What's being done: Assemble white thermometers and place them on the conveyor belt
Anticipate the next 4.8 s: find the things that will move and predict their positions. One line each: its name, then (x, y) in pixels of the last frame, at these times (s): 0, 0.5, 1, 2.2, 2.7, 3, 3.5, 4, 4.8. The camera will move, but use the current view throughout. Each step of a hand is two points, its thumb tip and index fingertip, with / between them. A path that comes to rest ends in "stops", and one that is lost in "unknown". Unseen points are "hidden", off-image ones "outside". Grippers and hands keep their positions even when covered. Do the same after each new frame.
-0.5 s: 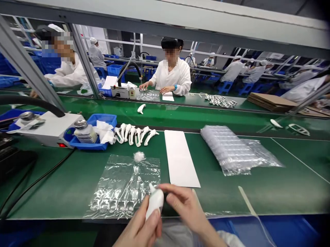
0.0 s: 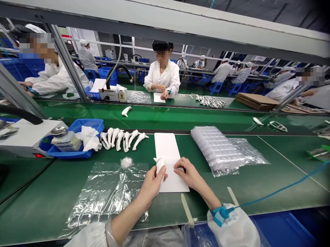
white thermometer body with green circuit board: (160, 169) (158, 181) (130, 214) (123, 222) (115, 213) (155, 126) (153, 114) stops
white thermometer front cover: (163, 172) (159, 184) (139, 213) (139, 213) (137, 205) (164, 125) hidden hidden hidden
white thermometer body with green circuit board: (139, 140) (139, 140) (139, 140) (139, 140) (139, 140) (139, 140) (138, 142) (122, 180) (115, 195)
left hand: (167, 165)/(166, 171) (156, 167)/(166, 181) (131, 188)/(146, 208) (138, 196)/(146, 208) (128, 192)/(138, 195) (91, 185)/(103, 177) (89, 188)/(100, 184) (105, 189)/(114, 179) (116, 199)/(121, 186)
right hand: (176, 170)/(175, 171) (177, 172)/(179, 179) (145, 190)/(145, 200) (143, 190)/(143, 194) (136, 177)/(138, 185) (169, 122)/(168, 124) (137, 139)/(139, 140) (117, 184)/(129, 178) (123, 189)/(117, 197)

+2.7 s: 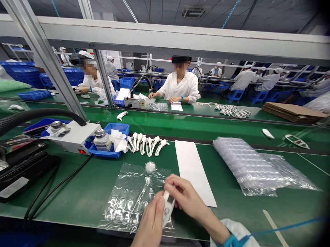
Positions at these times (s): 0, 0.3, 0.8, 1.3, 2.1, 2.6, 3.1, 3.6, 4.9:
white thermometer body with green circuit board: (167, 208) (178, 131) (39, 137) stops
white thermometer front cover: (168, 209) (186, 133) hidden hidden hidden hidden hidden hidden hidden
white thermometer body with green circuit board: (160, 148) (160, 148) (160, 148) (151, 182) (145, 195) (120, 177) (112, 181) stops
left hand: (160, 194)/(166, 200) (128, 182)/(135, 177) (126, 185)/(132, 183) (141, 188)/(145, 180) (149, 199)/(149, 188) (125, 177)/(125, 172) (115, 174)/(119, 172) (115, 174)/(118, 166) (112, 175)/(115, 165)
right hand: (167, 181)/(168, 190) (192, 131)/(190, 133) (159, 145)/(161, 146) (150, 185)/(158, 182) (154, 191)/(149, 198) (152, 164)/(152, 168) (147, 167)/(146, 171) (150, 165)/(150, 168) (150, 165)/(150, 168)

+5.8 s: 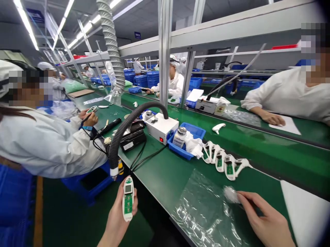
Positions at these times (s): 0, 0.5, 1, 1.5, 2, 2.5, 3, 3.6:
white thermometer body with green circuit board: (128, 199) (114, 203) (137, 216) (157, 231) (160, 232) (161, 233) (165, 232) (170, 230)
left hand: (127, 184)/(130, 176) (113, 188)/(116, 184) (133, 199)/(136, 190) (152, 208)/(156, 198) (153, 208)/(157, 196) (153, 209)/(154, 197) (156, 215)/(155, 198) (158, 209)/(157, 197)

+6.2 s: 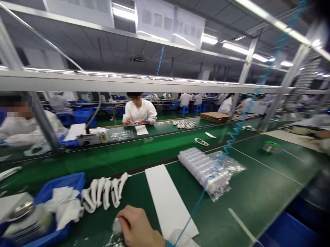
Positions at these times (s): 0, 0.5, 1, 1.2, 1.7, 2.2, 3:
right hand: (121, 220)/(116, 220) (121, 217)/(115, 224) (121, 219)/(115, 225) (120, 220)/(115, 227) (121, 220)/(116, 225) (127, 205)/(127, 206) (123, 214)/(120, 218)

